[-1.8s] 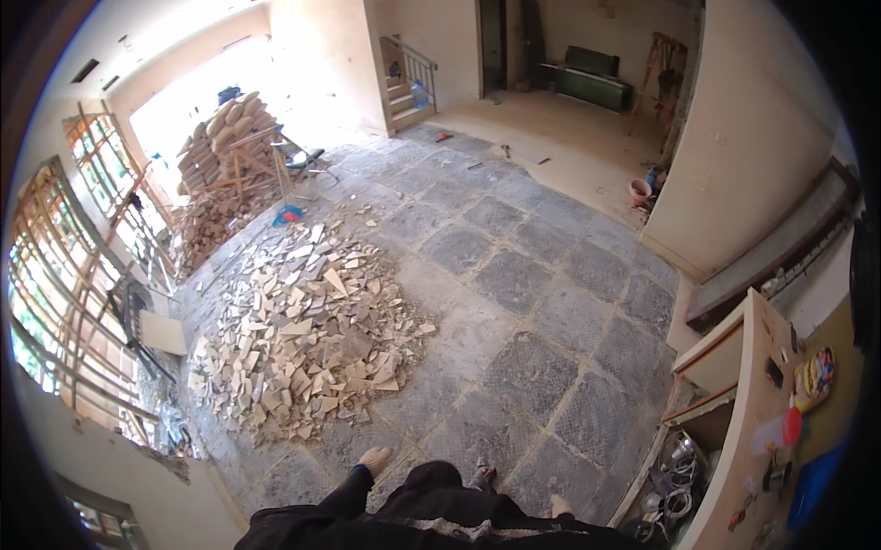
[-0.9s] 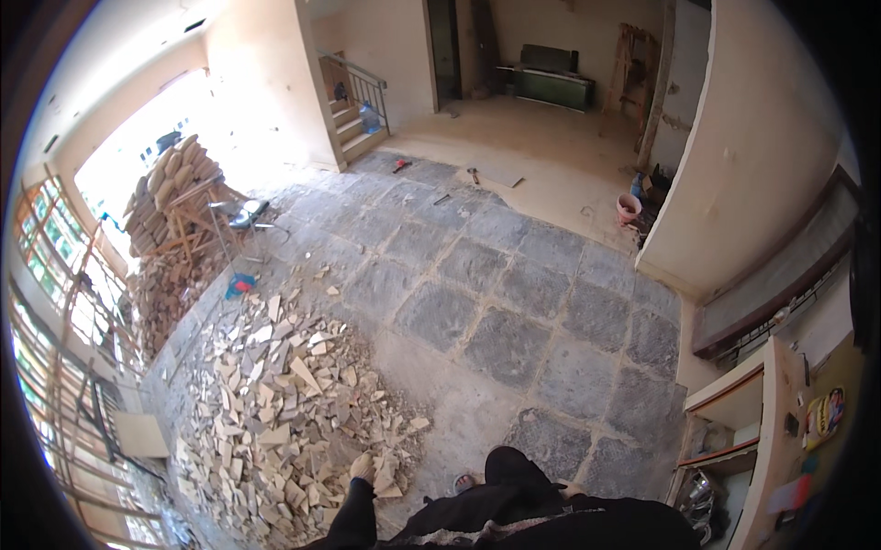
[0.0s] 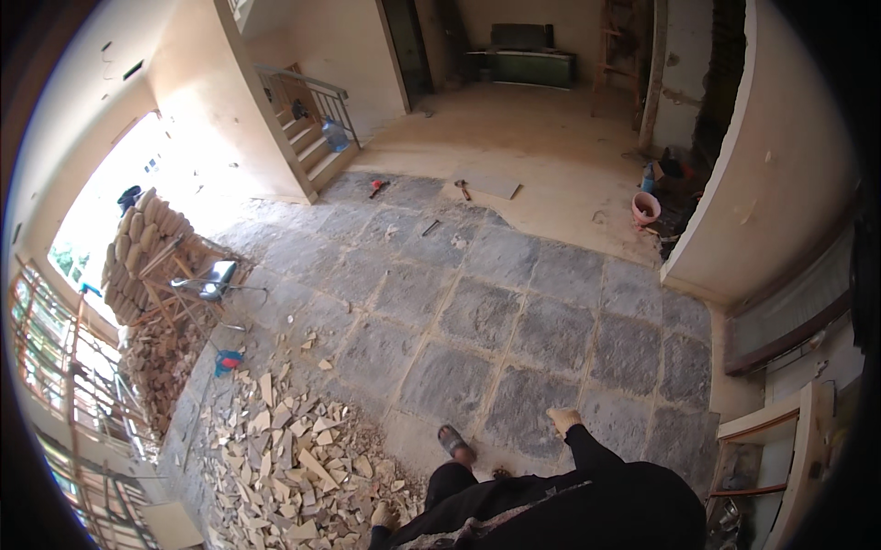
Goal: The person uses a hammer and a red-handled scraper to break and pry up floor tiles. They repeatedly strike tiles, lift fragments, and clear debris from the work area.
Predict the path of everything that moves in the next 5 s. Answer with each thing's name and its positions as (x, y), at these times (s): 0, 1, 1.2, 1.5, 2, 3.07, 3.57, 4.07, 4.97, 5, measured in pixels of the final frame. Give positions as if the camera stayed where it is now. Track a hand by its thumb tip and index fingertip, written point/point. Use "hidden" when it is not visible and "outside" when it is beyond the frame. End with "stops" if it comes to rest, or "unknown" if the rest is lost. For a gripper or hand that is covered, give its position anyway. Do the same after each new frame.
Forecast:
left hand: (389, 500)/(394, 500) (345, 379)/(352, 383) (340, 380)/(348, 384) (331, 350)/(338, 354) (330, 304)/(330, 309) (300, 242)/(304, 247) (294, 206)/(295, 212) (310, 176)/(311, 184) (356, 146)/(356, 150) (357, 146)/(356, 150)
right hand: (548, 413)/(553, 422) (485, 361)/(495, 358) (469, 295)/(473, 302) (450, 245)/(454, 251) (446, 269)/(450, 271) (384, 184)/(388, 189) (374, 212)/(379, 214) (369, 173)/(369, 176) (333, 181)/(329, 195) (333, 180)/(329, 193)

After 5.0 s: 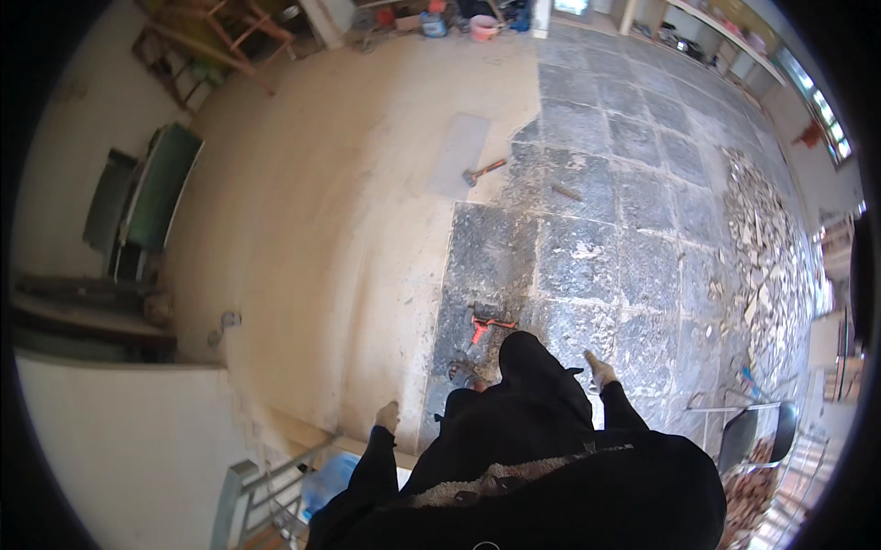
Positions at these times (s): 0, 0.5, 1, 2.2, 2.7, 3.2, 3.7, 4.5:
left hand: (396, 400)/(398, 405) (447, 406)/(450, 399) (455, 394)/(452, 392) (401, 396)/(405, 397) (412, 424)/(416, 423) (411, 426)/(414, 425) (404, 429)/(408, 427) (403, 404)/(406, 401)
right hand: (585, 350)/(588, 362) (541, 389)/(543, 397) (546, 378)/(548, 380) (542, 341)/(545, 346) (546, 343)/(549, 348) (549, 352)/(551, 358) (552, 362)/(553, 368) (536, 417)/(539, 419)

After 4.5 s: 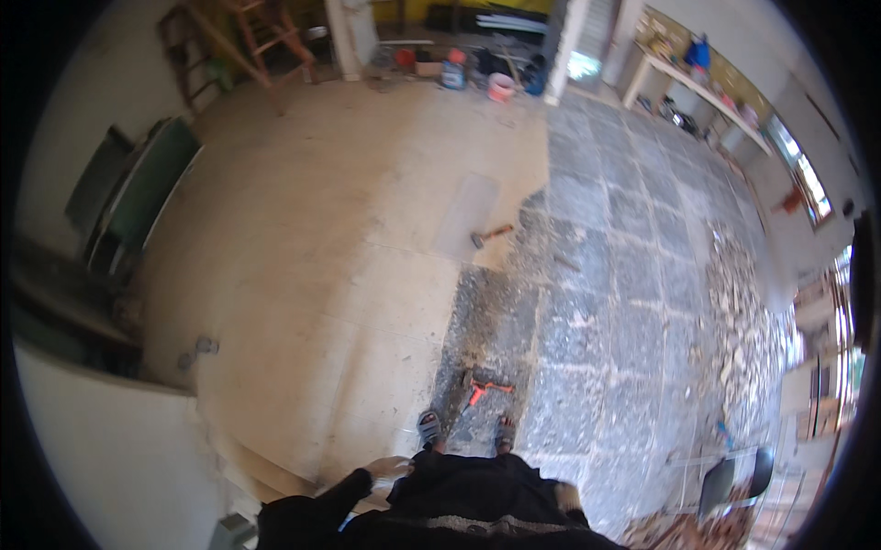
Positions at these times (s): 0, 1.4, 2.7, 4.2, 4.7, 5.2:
chisel with red grip and hand guard: (476, 395) (476, 395) (414, 383) (456, 380) (457, 376) (457, 371)
left hand: (411, 469)/(411, 466) (458, 395)/(455, 385) (422, 382)/(421, 381) (460, 382)/(461, 376) (464, 377)/(462, 371) (463, 374)/(461, 368)
right hand: (549, 481)/(549, 482) (493, 394)/(493, 385) (493, 391)/(498, 398) (483, 405)/(486, 404) (487, 396)/(485, 397) (502, 379)/(501, 379)

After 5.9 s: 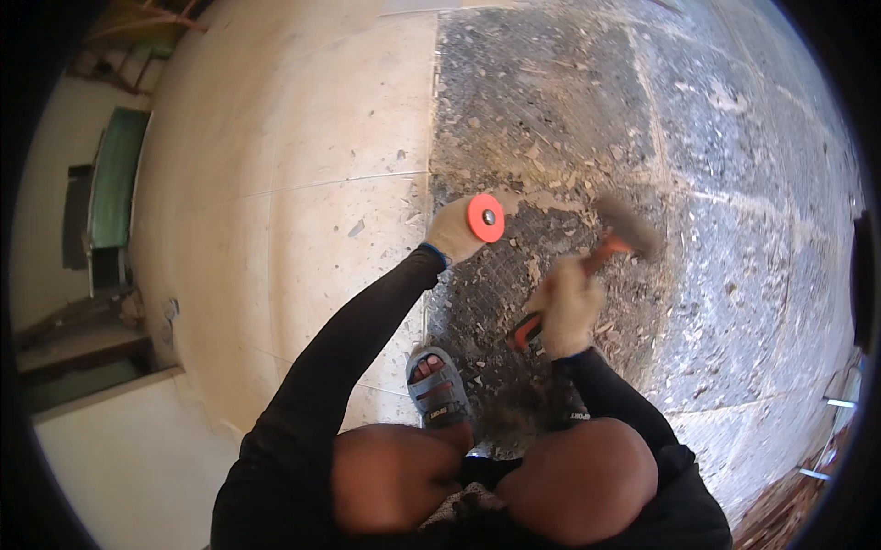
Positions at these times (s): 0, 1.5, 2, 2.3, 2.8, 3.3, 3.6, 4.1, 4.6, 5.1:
hammer with orange and black handle: (589, 264) (609, 225) (553, 262) (650, 250) (708, 235) (633, 230) (523, 266) (651, 255) (732, 243) (641, 233)
chisel with red grip and hand guard: (478, 221) (458, 225) stops
left hand: (498, 225)/(495, 209) (474, 232)/(474, 213) stops
right hand: (558, 252)/(556, 263) (581, 241)/(578, 249) (534, 274)/(535, 286) (601, 229)/(587, 243) (682, 212)/(660, 226) (604, 236)/(597, 249) (518, 262)/(524, 277) (610, 232)/(596, 238) (699, 213)/(678, 224) (613, 240)/(608, 253)

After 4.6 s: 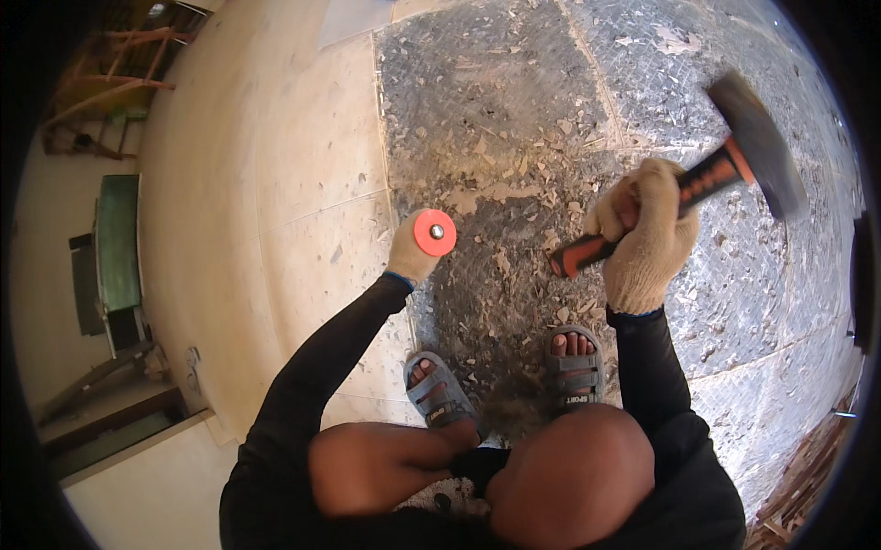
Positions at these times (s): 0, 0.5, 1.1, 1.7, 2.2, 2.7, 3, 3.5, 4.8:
hammer with orange and black handle: (684, 192) (590, 205) (535, 227) (546, 228) (492, 264) (641, 232) (557, 271) (598, 217) (507, 283)
chisel with red grip and hand guard: (429, 236) (429, 236) (429, 235) (428, 236) (431, 240) (436, 237) (442, 236) (446, 235) (451, 251)
left hand: (442, 238)/(438, 220) (444, 238)/(437, 219) (445, 235)/(438, 220) (444, 236)/(437, 220) (449, 243)/(443, 227) (451, 235)/(444, 221) (455, 231)/(448, 222) (462, 228)/(454, 223) (467, 252)/(460, 240)
right hand: (636, 170)/(618, 187) (560, 218)/(561, 233) (509, 244)/(522, 245) (519, 244)/(526, 259) (475, 282)/(486, 283) (615, 210)/(607, 233) (537, 277)/(544, 290) (581, 222)/(579, 242) (492, 298)/(501, 310)

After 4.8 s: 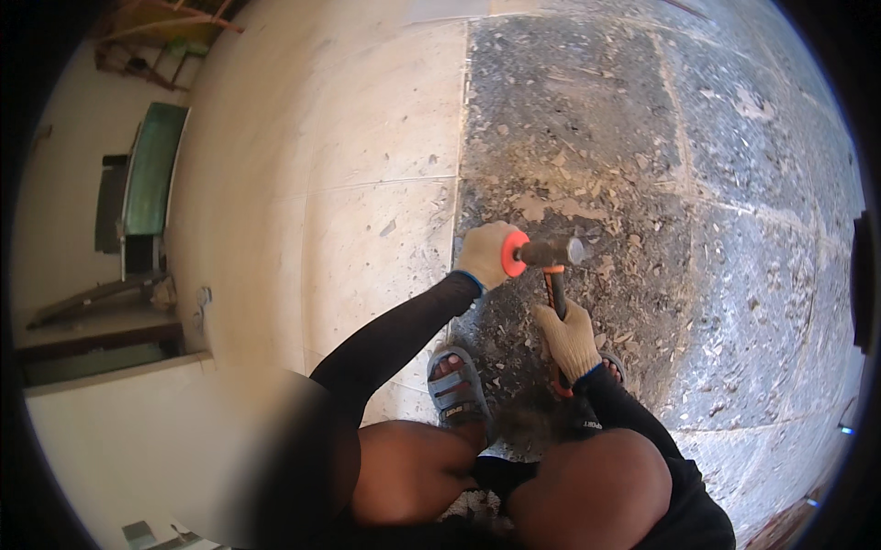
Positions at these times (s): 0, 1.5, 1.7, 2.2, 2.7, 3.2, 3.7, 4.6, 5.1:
hammer with orange and black handle: (556, 297) (616, 322) (616, 322) (609, 322) (609, 322) (609, 322) (609, 322) (617, 316) (609, 316)
chisel with red grip and hand guard: (507, 253) (492, 344) (492, 344) (492, 344) (492, 344) (492, 344) (492, 344) (494, 355) (506, 223)
beige broken tile fragment: hidden (428, 270) (428, 270) (440, 273) (442, 258) (463, 343) hidden hidden hidden
left hand: (522, 257)/(516, 244) (429, 280)/(406, 252) (426, 279)/(406, 256) (435, 273)/(434, 254) (439, 269)/(437, 253) (470, 332)/(488, 318) (455, 290)/(466, 270) (496, 362)/(504, 354) (521, 228)/(519, 219)
right hand: (538, 308)/(543, 322) (603, 321)/(623, 325) (605, 319)/(626, 319) (602, 300)/(617, 284) (595, 302)/(609, 284) (492, 347)/(497, 342) (803, 257)/(808, 229) (602, 323)/(604, 328) (600, 316)/(598, 323)

